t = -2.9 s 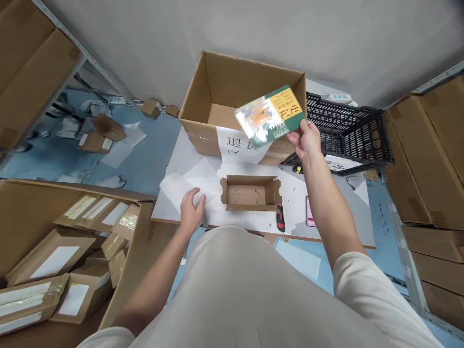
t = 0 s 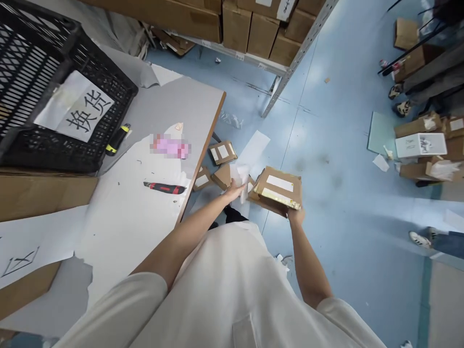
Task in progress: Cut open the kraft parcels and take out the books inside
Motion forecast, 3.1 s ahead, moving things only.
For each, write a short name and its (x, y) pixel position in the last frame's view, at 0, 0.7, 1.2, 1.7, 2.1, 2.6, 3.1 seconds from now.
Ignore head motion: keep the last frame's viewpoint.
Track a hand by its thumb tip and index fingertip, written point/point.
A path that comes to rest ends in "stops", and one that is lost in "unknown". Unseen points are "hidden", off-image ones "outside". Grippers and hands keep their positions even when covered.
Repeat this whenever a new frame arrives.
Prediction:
opened empty kraft box: (277, 190) (260, 193) (185, 227) hidden hidden hidden hidden
white wrapping paper: (241, 184) (205, 177) hidden hidden hidden hidden hidden
large taped kraft parcel: outside outside outside outside (164, 325) outside outside
left hand: (246, 186)/(238, 180) (188, 219)/(185, 214) outside unknown
right hand: (289, 202)/(290, 201) (249, 183)/(249, 176) (112, 224)/(108, 218) outside outside outside outside

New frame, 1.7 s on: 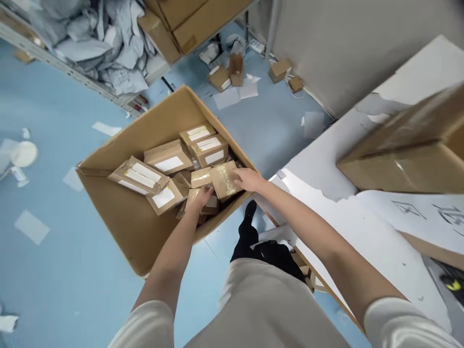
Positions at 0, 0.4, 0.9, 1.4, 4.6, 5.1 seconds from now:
large taped kraft parcel: (226, 180) (225, 178) (216, 182) (198, 180) (304, 184) (304, 184)
kraft parcel with wide white labels and shiny tape: (139, 176) (139, 176) (139, 176) (139, 176) (123, 178) (160, 183)
right hand: (236, 183)/(232, 174) (228, 178)/(234, 161) (219, 172)/(224, 162) (188, 218)/(175, 206) (134, 171)/(122, 162) (179, 182)/(183, 166)

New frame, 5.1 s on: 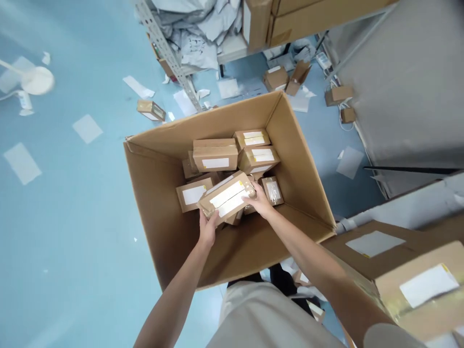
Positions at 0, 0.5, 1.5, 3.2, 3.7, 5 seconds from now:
kraft parcel with wide white labels and shiny tape: (227, 197) outside (417, 318) hidden (424, 327) (424, 327)
oblong kraft parcel with white label and handwriting: (215, 155) (215, 155) (215, 155) (212, 158) (274, 210) outside
left hand: (221, 211)/(207, 198) outside/(348, 298) (398, 338)/(361, 291) (201, 163)/(193, 158) (248, 241)/(223, 212) outside/(386, 328)
right hand: (242, 198)/(246, 179) outside (459, 317)/(426, 289) unknown

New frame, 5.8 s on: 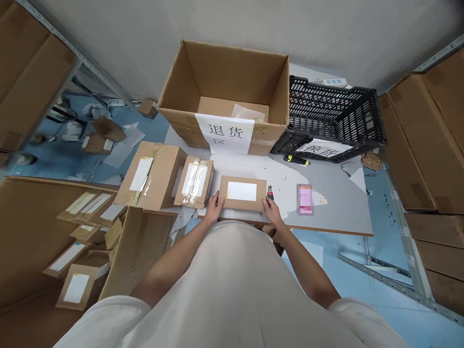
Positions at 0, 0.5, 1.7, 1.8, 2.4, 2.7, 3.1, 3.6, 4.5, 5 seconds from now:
red and black utility knife: (270, 193) (270, 193) (270, 193) (270, 193) (270, 193) (270, 193) (270, 193) (270, 193) (278, 194) (238, 187)
left hand: (224, 200)/(219, 191) (225, 207)/(222, 199) (226, 199)/(224, 190) (225, 198)/(223, 191) (223, 191)/(220, 186) (218, 201)/(220, 192) (222, 198)/(220, 191) (229, 195)/(224, 185) (235, 201)/(241, 198) (234, 202)/(241, 199)
right hand: (264, 200)/(263, 196) (260, 213)/(261, 201) (262, 205)/(263, 193) (263, 202)/(263, 194) (265, 188)/(261, 194) (266, 199)/(263, 193) (264, 201)/(262, 194) (267, 192)/(264, 193) (272, 204)/(277, 195) (247, 195)/(236, 185)

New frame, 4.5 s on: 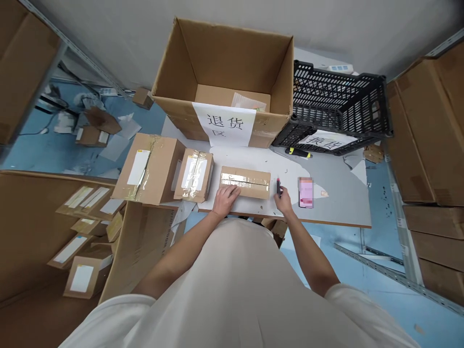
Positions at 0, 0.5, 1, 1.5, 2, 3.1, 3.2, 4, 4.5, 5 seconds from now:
red and black utility knife: (278, 188) (234, 181) (233, 179) (285, 188) (285, 194) (283, 212) (283, 211) (276, 210) (272, 208) (287, 181)
left hand: (235, 195)/(242, 192) (235, 195)/(242, 192) (235, 195)/(242, 192) (235, 195)/(241, 192) (240, 199)/(240, 169) (242, 198)/(240, 172) (243, 198)/(240, 172) (240, 198)/(237, 184) (247, 165)/(247, 153) (236, 186)/(227, 172)
right hand: (273, 197)/(278, 189) (248, 188)/(237, 178) (249, 183)/(235, 178) (306, 197)/(288, 188) (284, 201)/(284, 190) (280, 219)/(279, 206) (281, 221)/(280, 209) unknown

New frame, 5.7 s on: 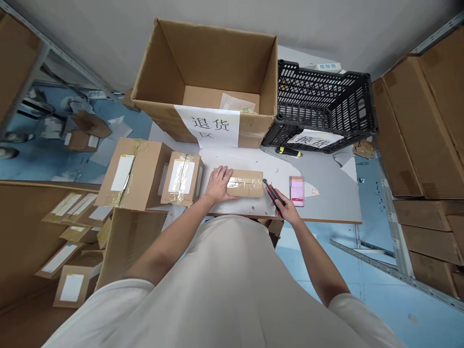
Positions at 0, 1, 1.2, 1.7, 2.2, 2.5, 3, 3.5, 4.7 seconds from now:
red and black utility knife: (273, 194) (273, 194) (268, 191) (267, 187) (268, 183) (269, 181) (234, 178) (233, 178) (278, 193)
left hand: (237, 199)/(233, 171) (229, 198)/(213, 177) (223, 197)/(216, 184) (214, 190)/(216, 183) (218, 198)/(216, 192) (220, 191)/(216, 181) (226, 194)/(237, 187) (228, 195)/(237, 188) (238, 196)/(236, 166)
right hand: (276, 199)/(276, 189) (274, 195)/(271, 194) (269, 194)/(267, 193) (268, 189)/(266, 186) unknown

